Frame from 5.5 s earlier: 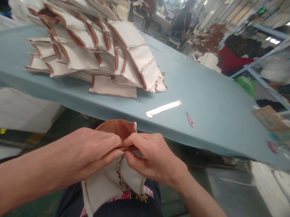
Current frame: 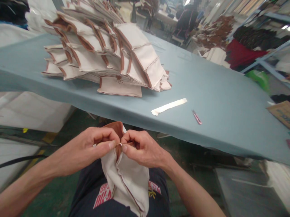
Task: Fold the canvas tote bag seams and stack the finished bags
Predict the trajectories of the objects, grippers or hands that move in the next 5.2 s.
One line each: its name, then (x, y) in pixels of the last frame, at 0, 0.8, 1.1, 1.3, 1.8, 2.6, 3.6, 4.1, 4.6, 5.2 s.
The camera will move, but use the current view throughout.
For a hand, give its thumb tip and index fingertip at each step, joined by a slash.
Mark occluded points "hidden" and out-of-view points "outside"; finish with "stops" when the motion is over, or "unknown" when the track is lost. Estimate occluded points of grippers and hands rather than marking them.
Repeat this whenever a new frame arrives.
cream canvas bag with brown lining: (125, 170) (128, 168) (130, 167) (129, 167) (128, 168) (126, 169) (128, 166) (127, 166) stops
left hand: (116, 144)/(114, 154) (121, 146)/(122, 154) (122, 148)/(120, 161) (122, 149)/(118, 161) (125, 147)/(119, 160) (120, 158)/(111, 171) (123, 148)/(113, 158) unknown
right hand: (122, 150)/(124, 151) (129, 145)/(126, 148) (126, 148)/(125, 153) (125, 150)/(126, 153) (129, 143)/(129, 151) (130, 156)/(131, 159) (123, 155)/(130, 149) (125, 152)/(125, 154) (127, 154)/(127, 157) (129, 161)/(129, 164)

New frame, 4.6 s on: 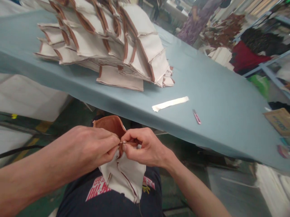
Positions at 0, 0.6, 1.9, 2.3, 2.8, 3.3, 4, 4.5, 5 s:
cream canvas bag with brown lining: (121, 163) (121, 162) (120, 161) (117, 159) (114, 161) (112, 162) (116, 163) (123, 157) (122, 154)
left hand: (107, 142)/(105, 159) (117, 148)/(113, 156) unknown
right hand: (124, 149)/(124, 151) (126, 156)/(126, 159) (127, 156)/(130, 160) (121, 160)/(125, 164) (117, 164)/(123, 168) (122, 159)/(126, 163) (114, 162)/(127, 164) (129, 152)/(130, 152) (120, 141)/(126, 141)

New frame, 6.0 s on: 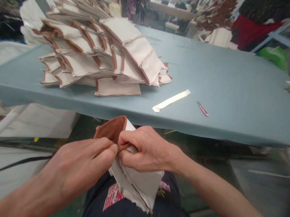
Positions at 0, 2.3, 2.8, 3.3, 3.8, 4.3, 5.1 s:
cream canvas bag with brown lining: (130, 166) (124, 164) (124, 159) (124, 151) (127, 156) (123, 153) (118, 159)
right hand: (127, 154)/(127, 154) (123, 150)/(123, 152) (124, 145)/(124, 147) (124, 166)/(127, 162) (125, 161)/(130, 159) (132, 162)/(133, 163) (127, 161)/(130, 165)

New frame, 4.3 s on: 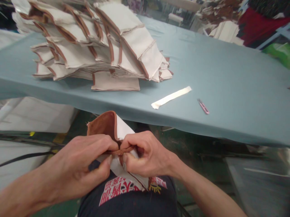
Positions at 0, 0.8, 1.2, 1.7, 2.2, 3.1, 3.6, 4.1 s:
cream canvas bag with brown lining: (117, 151) (112, 157) (117, 153) (111, 165) (110, 167) (108, 170) (129, 171) (133, 167)
left hand: (108, 153)/(114, 162) (113, 152)/(106, 163) (117, 156)/(109, 175) (122, 182)/(122, 201) (140, 186)/(130, 198) unknown
right hand: (127, 160)/(128, 161) (122, 159)/(124, 163) (127, 164)/(127, 167) (131, 177)/(140, 181) (136, 172)/(139, 170) (119, 156)/(132, 157) (116, 173)/(132, 167) (118, 155)/(138, 147)

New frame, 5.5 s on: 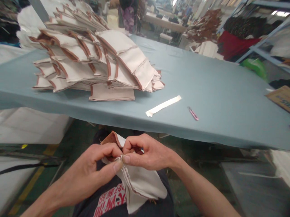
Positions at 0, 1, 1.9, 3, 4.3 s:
cream canvas bag with brown lining: (132, 175) (135, 173) (128, 173) (126, 173) (124, 172)
left hand: (121, 158)/(118, 171) (123, 162)/(115, 177) (118, 157)/(115, 171) (118, 163)/(111, 178) (111, 162)/(103, 173)
right hand: (113, 172)/(129, 160) (128, 162)/(133, 162) (119, 160)/(126, 160) (126, 159)/(126, 164) (116, 170)/(123, 168)

